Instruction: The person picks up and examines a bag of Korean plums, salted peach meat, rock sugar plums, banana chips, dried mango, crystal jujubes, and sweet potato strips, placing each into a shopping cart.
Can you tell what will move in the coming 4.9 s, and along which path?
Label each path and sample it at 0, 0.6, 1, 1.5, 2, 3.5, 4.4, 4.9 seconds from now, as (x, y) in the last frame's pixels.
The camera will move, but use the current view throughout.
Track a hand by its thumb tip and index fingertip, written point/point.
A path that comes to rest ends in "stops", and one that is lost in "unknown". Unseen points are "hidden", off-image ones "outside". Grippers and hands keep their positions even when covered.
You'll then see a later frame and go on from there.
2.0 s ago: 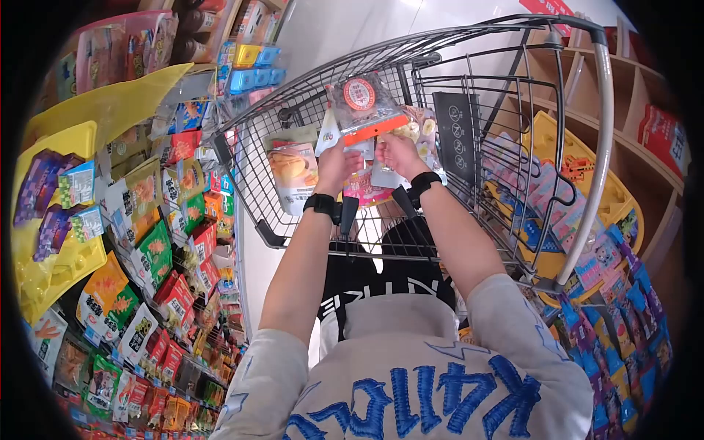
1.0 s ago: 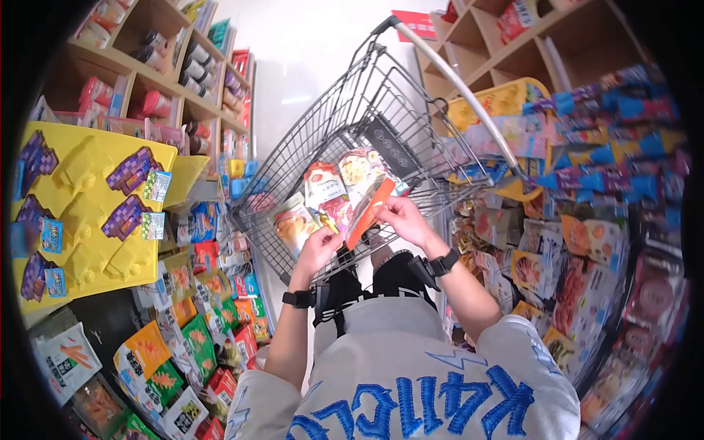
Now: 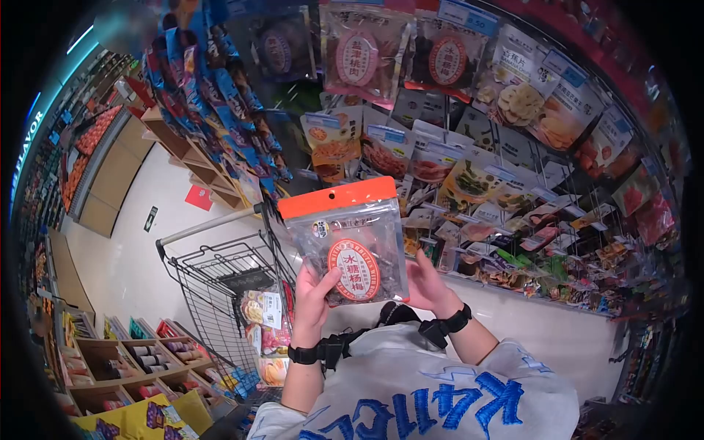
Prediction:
orange-trimmed bag of rock sugar plums: (348, 244) (445, 194) (433, 178) (432, 163) (446, 168) (443, 159) (460, 171) (442, 149)
left hand: (338, 270)/(329, 247) (433, 224)/(425, 201) (417, 198)/(414, 177) (410, 188)/(398, 152) (417, 206)/(412, 156) (391, 180)/(399, 172) (429, 212)/(432, 184) (393, 179)/(401, 162)
right hand: (414, 250)/(375, 254) (459, 248)/(455, 221) (441, 230)/(440, 202) (433, 215)/(436, 191) (450, 202)/(435, 187) (452, 201)/(448, 187) (446, 198)/(426, 187) (458, 194)/(460, 178)

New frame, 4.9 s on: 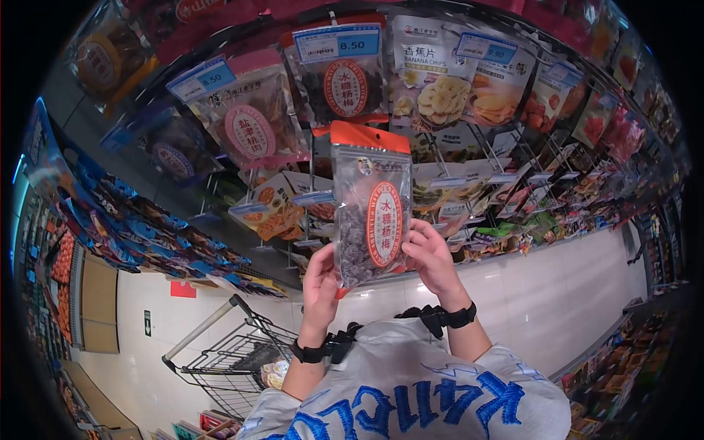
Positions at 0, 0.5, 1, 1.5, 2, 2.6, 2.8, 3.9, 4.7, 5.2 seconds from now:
orange-trimmed bag of rock sugar plums: (372, 207) (359, 212) (365, 213) (369, 291) (366, 229) (386, 244) (384, 254) (375, 245) (358, 203) (346, 155)
left hand: (331, 276)/(334, 243) (327, 263)/(319, 236) (335, 265)/(328, 243) (335, 272)/(324, 260) (336, 270)/(328, 253) (351, 284)/(349, 249) (322, 280)/(337, 241) (301, 258)/(333, 249) (344, 255)/(326, 243) (335, 219)/(316, 207)
right hand: (407, 245)/(405, 221) (408, 249)/(409, 220) (412, 251)/(415, 228) (405, 260)/(406, 257) (410, 262)/(418, 243) (440, 259)/(428, 230) (452, 256)/(426, 226) (435, 253)/(412, 241) (408, 216)/(413, 187) (399, 104)/(377, 76)

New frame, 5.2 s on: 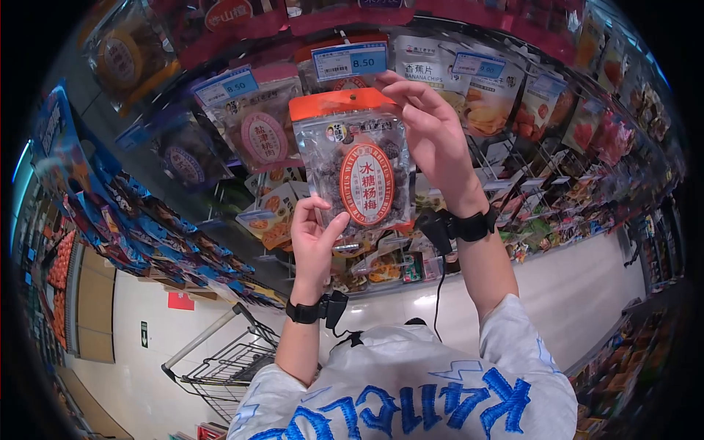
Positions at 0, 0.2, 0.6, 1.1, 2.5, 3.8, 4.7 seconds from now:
orange-trimmed bag of rock sugar plums: (354, 163) (353, 150) (354, 129) (358, 130) (350, 112) stops
blue 8.50 price tag: (350, 60) (350, 44) (349, 34) (349, 60) stops
left hand: (346, 219)/(328, 208) (341, 205)/(322, 195) (339, 182)/(319, 169) (337, 176)/(325, 162) (358, 293)/(349, 284) outside (289, 395)/(292, 396)
right hand: (408, 114)/(389, 91) (410, 114)/(390, 84) (390, 123)/(361, 86) (383, 139)/(392, 105) (411, 251)/(405, 229) outside/(286, 431) (281, 377)/(278, 374)

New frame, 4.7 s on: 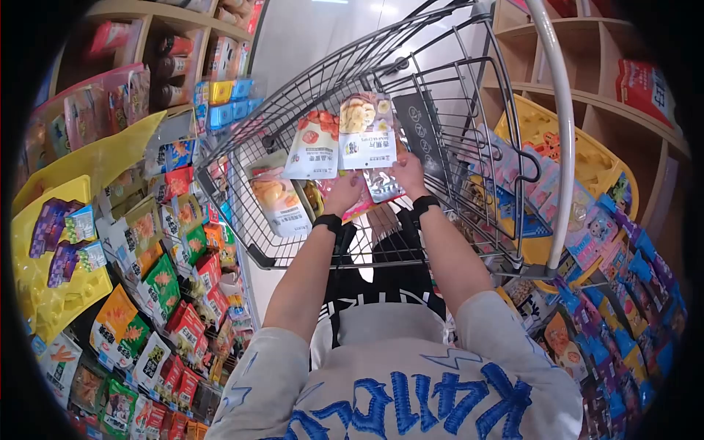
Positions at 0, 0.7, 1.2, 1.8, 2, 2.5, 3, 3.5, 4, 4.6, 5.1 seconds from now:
white bag of banana chips: (366, 131) (373, 172) (352, 304) (416, 436) (420, 438) (429, 430) outside outside outside outside outside
left hand: (364, 184)/(356, 174) (354, 204)/(353, 198) (332, 318)/(339, 307) outside outside outside outside outside outside outside outside
right hand: (394, 165)/(399, 156) (395, 198)/(395, 193) (381, 336)/(382, 326) (415, 435)/(449, 430) (411, 436)/(438, 430) (414, 439)/(426, 430) outside outside stops

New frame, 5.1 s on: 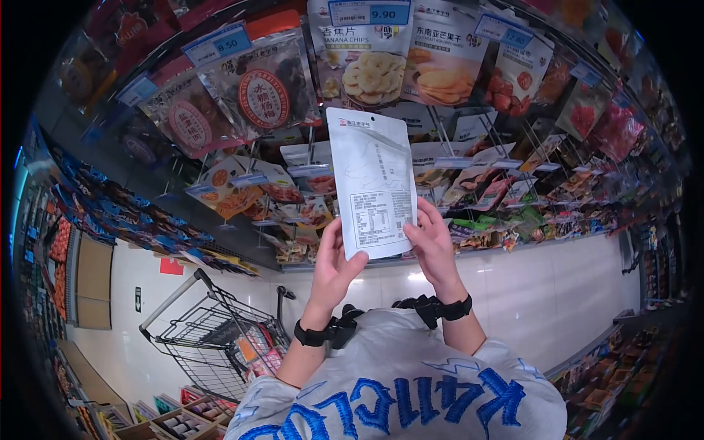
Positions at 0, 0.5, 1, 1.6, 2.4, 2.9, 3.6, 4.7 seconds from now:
white bag of banana chips: (374, 185) (385, 185) (384, 183) (364, 189) (366, 184) (381, 248) (377, 211) (380, 209)
left hand: (365, 254)/(348, 217) (356, 248)/(344, 216) (374, 252)/(352, 214) (347, 245)/(352, 217) (353, 231)/(346, 213) (355, 240)/(345, 222) (348, 249)/(339, 226) (320, 239)/(339, 214)
right hand: (407, 226)/(413, 199) (403, 240)/(395, 216) (401, 234)/(393, 219) (397, 236)/(398, 202) (394, 234)/(388, 213) (397, 237)/(397, 213) (405, 240)/(406, 218) (442, 224)/(394, 218)

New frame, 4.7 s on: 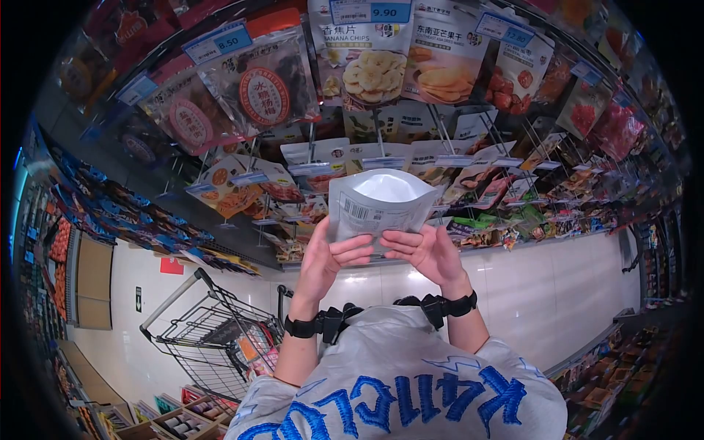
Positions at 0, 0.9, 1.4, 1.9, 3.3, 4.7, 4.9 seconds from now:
white bag of banana chips: (382, 207) (369, 168) (369, 116) (372, 82) (382, 70) hidden hidden
blue 9.90 price tag: (370, 11) (370, 11) outside outside (362, 11) hidden hidden
left hand: (322, 237)/(340, 213) (368, 218)/(341, 190) (369, 176)/(337, 142) (374, 135)/(342, 101) (389, 184)/(344, 147) (246, 424)/(241, 417) (243, 430)/(240, 424)
right hand: (443, 222)/(395, 217) (410, 152)/(412, 114) (460, 25)/(428, 10) (468, 13)/outside (431, 170)/(427, 138) (258, 403)/(257, 400) (240, 409)/(242, 407)

